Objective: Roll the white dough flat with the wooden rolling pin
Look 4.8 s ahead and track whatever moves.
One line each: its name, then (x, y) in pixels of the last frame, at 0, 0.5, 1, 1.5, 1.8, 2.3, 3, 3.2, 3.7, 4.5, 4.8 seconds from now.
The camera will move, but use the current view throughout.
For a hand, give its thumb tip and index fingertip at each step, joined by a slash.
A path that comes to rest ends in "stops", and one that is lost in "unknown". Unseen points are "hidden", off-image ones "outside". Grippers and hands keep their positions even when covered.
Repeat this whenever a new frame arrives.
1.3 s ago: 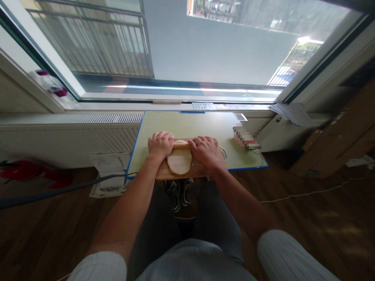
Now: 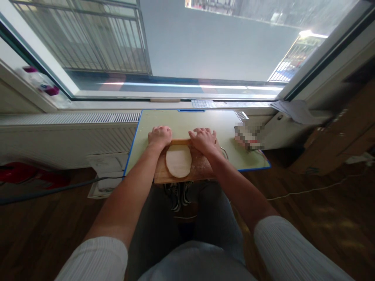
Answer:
wooden rolling pin: (182, 143) (183, 146) (184, 144) (183, 140) (183, 143) (183, 145) (184, 148) (184, 149) stops
left hand: (168, 130)/(170, 133) (169, 137)/(169, 140) (172, 139)/(174, 140) (170, 132)/(171, 136) (171, 135)/(171, 139) (171, 141)/(172, 139) (171, 148)/(171, 141) (171, 151)/(172, 142) (171, 158)/(172, 146) (167, 143)/(168, 140) (165, 144)/(168, 142)
right hand: (191, 132)/(193, 133) (191, 143)/(194, 141) (193, 141)/(195, 142) (191, 135)/(194, 139) (192, 137)/(194, 140) (194, 143)/(197, 143) (194, 147)/(197, 144) stops

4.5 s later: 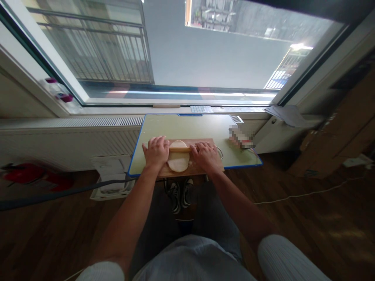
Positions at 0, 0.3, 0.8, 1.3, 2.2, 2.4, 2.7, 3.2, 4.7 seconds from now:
wooden rolling pin: (182, 150) (182, 150) (182, 153) (182, 158) (181, 155) (181, 152) (181, 148) (182, 148) (183, 157)
left hand: (167, 142)/(168, 139) (166, 142)/(168, 141) (167, 150)/(167, 144) (165, 163)/(165, 153) (167, 156)/(164, 146) (167, 149)/(166, 142) (167, 141)/(167, 139) (167, 138)/(168, 136) (166, 156)/(167, 149)
right hand: (192, 145)/(194, 146) (192, 145)/(194, 145) (194, 152)/(197, 147) (195, 166)/(200, 154) (193, 158)/(198, 147) (192, 151)/(197, 144) (192, 142)/(195, 141) (193, 140)/(199, 139) (197, 158)/(200, 151)

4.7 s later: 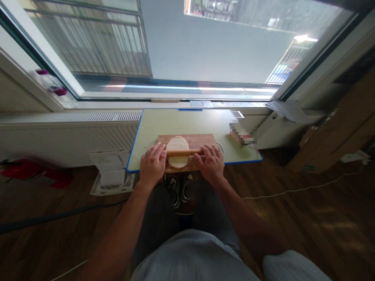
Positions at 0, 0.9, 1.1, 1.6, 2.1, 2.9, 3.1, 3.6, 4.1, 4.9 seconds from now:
wooden rolling pin: (182, 153) (184, 158) (183, 156) (183, 154) (182, 153) (182, 158) (182, 160) (183, 165) (183, 166) (182, 160)
left hand: (164, 151)/(165, 145) (164, 161)/(165, 154) (166, 159)/(165, 151) (168, 154)/(165, 146) (165, 147)/(165, 139) (165, 150)/(166, 146) (165, 155)/(165, 148) (163, 165)/(163, 155) (162, 168)/(162, 158) (163, 155)/(163, 149)
right hand: (197, 154)/(200, 147) (199, 167)/(203, 154) (200, 163)/(203, 152) (197, 157)/(201, 147) (199, 148)/(198, 147) (197, 155)/(200, 149) (198, 161)/(201, 152) (200, 172)/(202, 160) (201, 175)/(202, 162) (197, 157)/(199, 152)

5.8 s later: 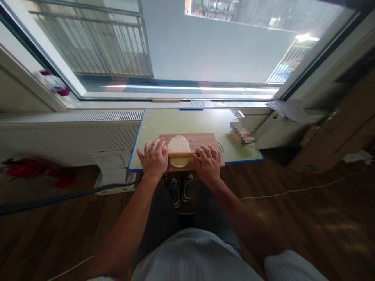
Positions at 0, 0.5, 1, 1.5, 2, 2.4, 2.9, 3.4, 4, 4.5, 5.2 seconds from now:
wooden rolling pin: (182, 155) (183, 156) (183, 152) (182, 150) (182, 145) (182, 146) (182, 152) (182, 153) (181, 146) (180, 143) (179, 138)
left hand: (165, 147)/(165, 142) (172, 160)/(169, 149) (170, 152)/(170, 143) (170, 144)/(172, 141) (170, 135)/(171, 136) (170, 137)/(171, 138) (170, 149)/(168, 141) (169, 152)/(168, 142) (170, 138)/(171, 135) (168, 133)/(170, 133) (168, 126)/(167, 127)
right hand: (195, 155)/(195, 150) (196, 159)/(196, 152) (195, 150)/(194, 145) (193, 143)/(192, 143) (192, 137)/(193, 140) (192, 141)/(192, 143) (194, 155)/(196, 147) (194, 157)/(196, 147) (190, 141)/(193, 137) (190, 135)/(192, 139) (190, 128)/(192, 131)

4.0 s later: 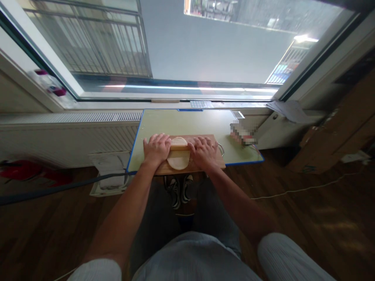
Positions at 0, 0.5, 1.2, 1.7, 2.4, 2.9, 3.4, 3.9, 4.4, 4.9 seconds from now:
wooden rolling pin: (181, 148) (180, 145) (179, 139) (179, 137) (180, 141) (180, 144) (181, 147) (182, 150) stops
left hand: (169, 140)/(170, 136) (168, 134)/(169, 134) (168, 127)/(167, 128) (167, 123)/(166, 125) (170, 131)/(170, 131) (170, 135)/(170, 135) (171, 141)/(170, 139) (171, 149)/(169, 142) (170, 159)/(168, 149) (170, 152)/(169, 143)
right hand: (190, 143)/(193, 138) (190, 136)/(192, 140) (190, 129)/(192, 132) (190, 127)/(191, 129) (189, 135)/(190, 138) (189, 138)/(191, 141) (190, 144)/(194, 138) (191, 155)/(196, 144) (192, 167)/(197, 153) (192, 159)/(196, 147)

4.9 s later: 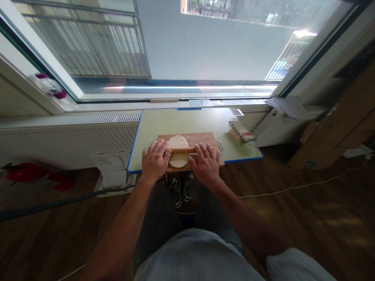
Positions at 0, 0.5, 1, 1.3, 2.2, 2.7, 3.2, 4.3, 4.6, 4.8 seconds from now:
wooden rolling pin: (181, 151) (180, 146) (180, 148) (180, 152) (180, 155) (180, 160) (181, 165) (181, 164) (181, 162) (180, 160)
left hand: (169, 151)/(168, 142) (170, 141)/(170, 136) (170, 143)/(169, 138) (169, 154)/(169, 145) (164, 146)/(165, 140) (166, 156)/(165, 148) (165, 167)/(165, 156) (165, 168)/(164, 158) (166, 162)/(165, 152) (166, 158)/(166, 149)
right hand: (191, 157)/(195, 145) (188, 143)/(193, 136) (189, 146)/(194, 139) (191, 158)/(195, 146) (191, 145)/(194, 143) (193, 158)/(196, 150) (195, 169)/(197, 157) (195, 170)/(197, 158) (193, 164)/(196, 153) (193, 160)/(195, 150)

